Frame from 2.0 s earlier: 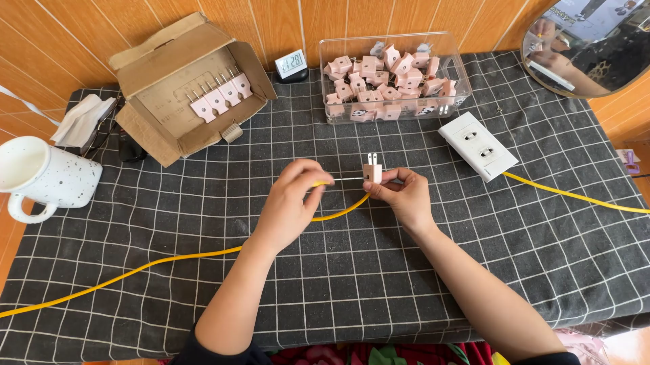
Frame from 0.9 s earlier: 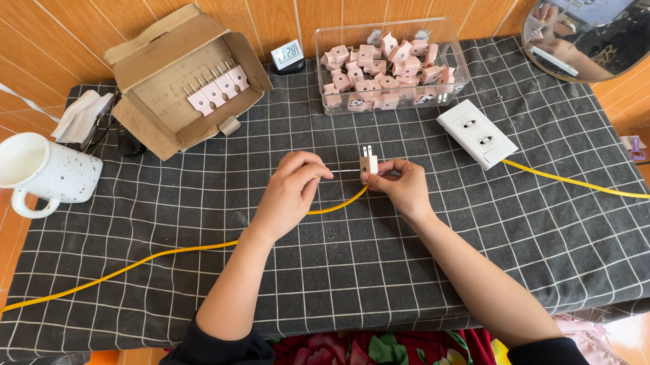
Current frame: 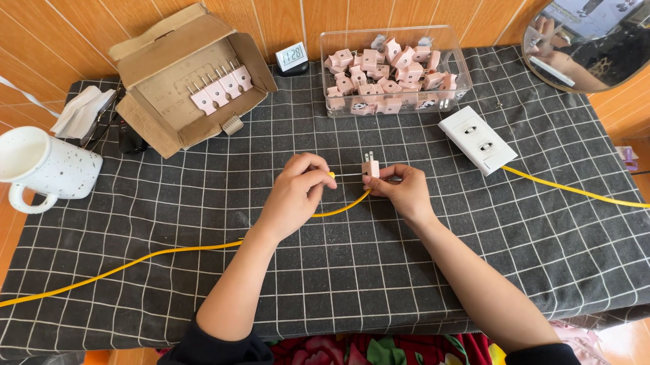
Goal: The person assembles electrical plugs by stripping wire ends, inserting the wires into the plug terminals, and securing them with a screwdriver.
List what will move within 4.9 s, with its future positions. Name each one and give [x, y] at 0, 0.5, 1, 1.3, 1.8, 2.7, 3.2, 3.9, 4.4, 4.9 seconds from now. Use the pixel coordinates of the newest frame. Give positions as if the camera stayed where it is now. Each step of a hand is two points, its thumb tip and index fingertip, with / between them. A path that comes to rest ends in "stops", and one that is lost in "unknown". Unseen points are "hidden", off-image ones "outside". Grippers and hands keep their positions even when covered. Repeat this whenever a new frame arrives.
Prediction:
yellow and blue screwdriver: [330, 175] [326, 176] [330, 180] [325, 178] [328, 179] [295, 175] stops
pink plug with yellow cord: [371, 170] [372, 170] [375, 169] [373, 169] [373, 171] [372, 167] [376, 193] [357, 185] [351, 186] [358, 193]
white double socket with yellow cord: [477, 140] [477, 140] [477, 140] [477, 140] [477, 140] [477, 140] [477, 140] [478, 143] [368, 198] [369, 199]
left hand: [321, 182]/[333, 187] [325, 178]/[337, 165] [328, 182]/[342, 175] [324, 175]/[329, 162] [325, 182]/[337, 175] [386, 250]/[395, 242] [374, 207]/[367, 177] [353, 193]/[355, 177] [353, 190]/[355, 180] [362, 198]/[361, 188]
right hand: [362, 179]/[374, 177] [365, 179]/[376, 176] [365, 173]/[375, 177] [364, 176]/[375, 177] [364, 178]/[375, 179] [376, 171]/[374, 150] [383, 177]/[371, 181] [455, 154]/[507, 144] [369, 226]/[372, 176] [370, 231]/[372, 179]

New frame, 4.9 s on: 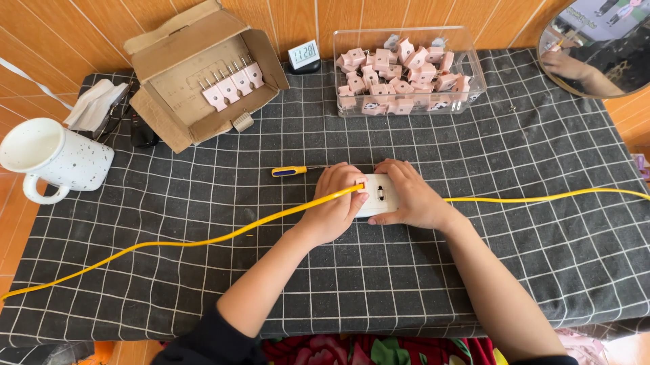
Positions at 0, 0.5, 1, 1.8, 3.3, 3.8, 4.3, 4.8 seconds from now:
left hand: [366, 193]/[365, 184] [363, 213]/[360, 174] [360, 223]/[356, 167] [360, 223]/[356, 163] [360, 219]/[356, 162] [361, 222]/[359, 167] [364, 221]/[364, 170] [362, 220]/[364, 174]
right hand: [372, 226]/[377, 175] [373, 225]/[375, 174] [372, 223]/[375, 164] [376, 221]/[377, 160] [375, 219]/[377, 159] [385, 226]/[393, 160] [541, 289]/[613, 238] unknown

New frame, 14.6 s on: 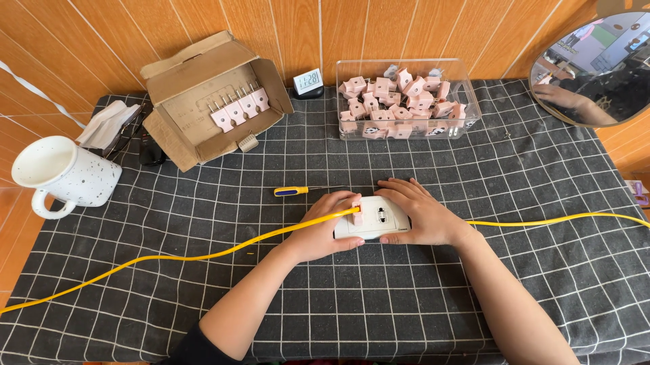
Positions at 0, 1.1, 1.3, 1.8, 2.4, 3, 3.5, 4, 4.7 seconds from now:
pink plug with yellow cord: [356, 214] [356, 214] [356, 214] [356, 214] [356, 214] [356, 214] [356, 214] [356, 207] [398, 197]
right hand: [376, 246]/[376, 194] [376, 243]/[376, 193] [376, 244]/[377, 192] [375, 244]/[376, 192] [375, 244]/[376, 192] [375, 243]/[376, 192] [372, 240]/[377, 190] [356, 218]/[384, 211] [388, 198]/[408, 215]

